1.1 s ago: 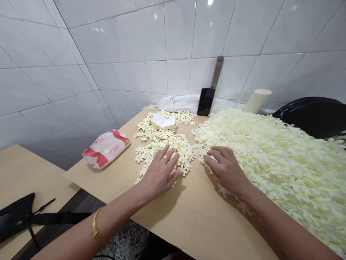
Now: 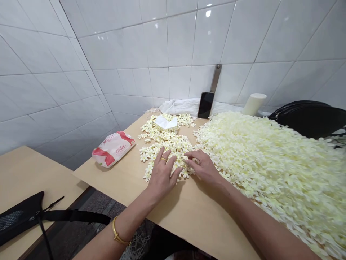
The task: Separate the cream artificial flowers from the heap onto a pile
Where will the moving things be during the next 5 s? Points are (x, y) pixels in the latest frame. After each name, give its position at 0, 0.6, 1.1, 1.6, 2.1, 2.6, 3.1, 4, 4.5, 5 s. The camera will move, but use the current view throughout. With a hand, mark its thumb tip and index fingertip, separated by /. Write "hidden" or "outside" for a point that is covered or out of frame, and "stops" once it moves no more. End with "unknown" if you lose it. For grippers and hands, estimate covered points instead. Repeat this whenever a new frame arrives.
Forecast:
small stack of cream artificial flowers: (185, 158) (199, 159) (208, 164) (216, 175) (220, 165) (213, 163) (217, 174) (228, 188) (220, 171) (223, 174)
left hand: (180, 168)/(177, 159) (197, 156)/(194, 169) (205, 160)/(199, 174) (209, 174)/(203, 184) (219, 164)/(217, 176) (214, 158)/(207, 168) (215, 163)/(218, 173) (234, 193)/(226, 186) (222, 173)/(215, 172) (224, 167)/(220, 172)
right hand: (186, 159)/(183, 157) (202, 152)/(202, 166) (212, 157)/(217, 177) (224, 160)/(225, 180) (222, 165)/(221, 179) (224, 155)/(216, 161) (218, 173)/(221, 178) (230, 190)/(230, 189) (225, 174)/(217, 173) (233, 174)/(222, 169)

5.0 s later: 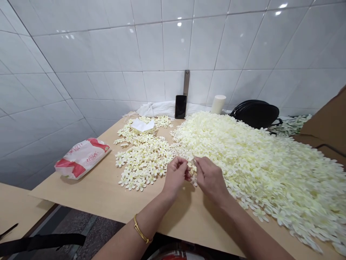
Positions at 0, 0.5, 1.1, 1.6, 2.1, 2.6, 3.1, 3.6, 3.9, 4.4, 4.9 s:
small stack of cream artificial flowers: (190, 166) (193, 162) (196, 147) (193, 150) (194, 148) (194, 150) stops
left hand: (191, 159)/(187, 164) (195, 161)/(191, 163) (198, 142)/(193, 147) (193, 146)/(194, 155) (193, 145)/(193, 154) (193, 147)/(194, 148) (194, 148)/(193, 152) (196, 149)/(192, 152) (194, 149)/(190, 151) (194, 149)/(190, 152) (198, 152)/(194, 153)
right hand: (197, 164)/(190, 162) (195, 165)/(192, 156) (198, 141)/(197, 150) (194, 152)/(189, 150) (195, 147)/(194, 148) (197, 150)/(196, 155) (197, 152)/(193, 156) (196, 151)/(195, 156) (197, 148)/(196, 154) (198, 149)/(198, 155) (201, 149)/(201, 156)

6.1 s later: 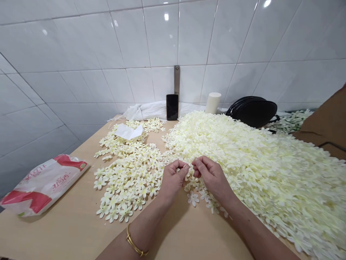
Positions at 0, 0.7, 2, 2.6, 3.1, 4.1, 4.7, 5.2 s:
small stack of cream artificial flowers: (189, 170) (186, 166) (191, 173) (194, 167) (193, 166) (191, 167) (191, 171) (165, 160)
left hand: (192, 166)/(189, 172) (188, 159)/(189, 169) (195, 167)/(188, 170) (197, 167)/(190, 173) (194, 168)/(191, 176) (191, 165)/(187, 170) (194, 167)/(190, 171) (165, 154)/(166, 152)
right hand: (194, 160)/(194, 169) (195, 160)/(200, 170) (206, 153)/(202, 157) (194, 162)/(198, 172) (193, 162)/(196, 169) (191, 167)/(197, 172) (207, 156)/(210, 161) (183, 174)/(181, 163)

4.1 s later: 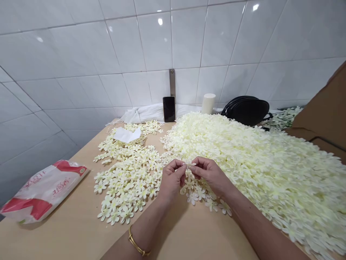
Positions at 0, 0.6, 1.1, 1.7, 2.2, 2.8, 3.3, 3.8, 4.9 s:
small stack of cream artificial flowers: (189, 166) (188, 170) (163, 161) (184, 164) (185, 167) (187, 167) (190, 165) (190, 166) (189, 168)
left hand: (189, 164)/(185, 170) (191, 166)/(187, 170) (163, 155)/(163, 153) (185, 160)/(181, 163) (179, 159)/(183, 169) (190, 165)/(185, 169) (191, 164)/(188, 171) (194, 167)/(189, 170) (193, 164)/(188, 168)
right hand: (188, 166)/(194, 171) (203, 155)/(206, 160) (181, 173)/(179, 163) (188, 171)/(182, 162) unknown

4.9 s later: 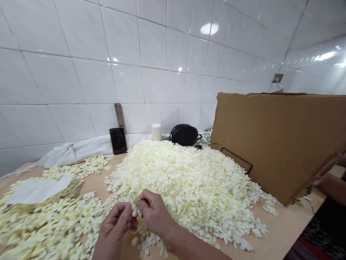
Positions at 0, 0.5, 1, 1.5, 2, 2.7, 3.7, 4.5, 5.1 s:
left hand: (136, 203)/(134, 210) (134, 206)/(133, 212) (136, 206)/(133, 209) (134, 207)/(129, 209) (130, 205)/(125, 208) (133, 205)/(129, 214) (139, 208)/(134, 216) unknown
right hand: (138, 200)/(143, 207) (137, 196)/(141, 210) (136, 198)/(143, 211) (137, 205)/(133, 209) (139, 195)/(140, 201) (138, 199)/(135, 203) (127, 209)/(141, 208) (141, 197)/(146, 208) (132, 203)/(132, 207)

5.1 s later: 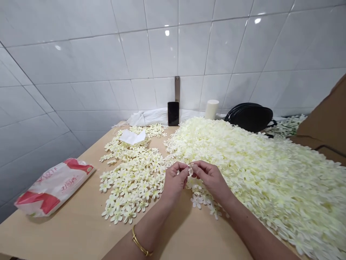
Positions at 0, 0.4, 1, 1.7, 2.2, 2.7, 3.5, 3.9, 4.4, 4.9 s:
left hand: (192, 168)/(188, 172) (195, 168)/(192, 167) (193, 167)/(187, 168) (175, 156)/(189, 161) (192, 170)/(192, 171) (195, 165)/(194, 166) (190, 168)/(187, 170) (195, 170)/(192, 174) (190, 164)/(186, 162) (191, 170)/(189, 173)
right hand: (192, 165)/(190, 169) (195, 163)/(200, 174) (200, 161)/(200, 160) (190, 171)/(185, 170) (191, 169)/(191, 171) (199, 160)/(201, 169) (214, 160)/(205, 152) (193, 169)/(184, 169) (193, 166)/(195, 169) (192, 168)/(193, 172)

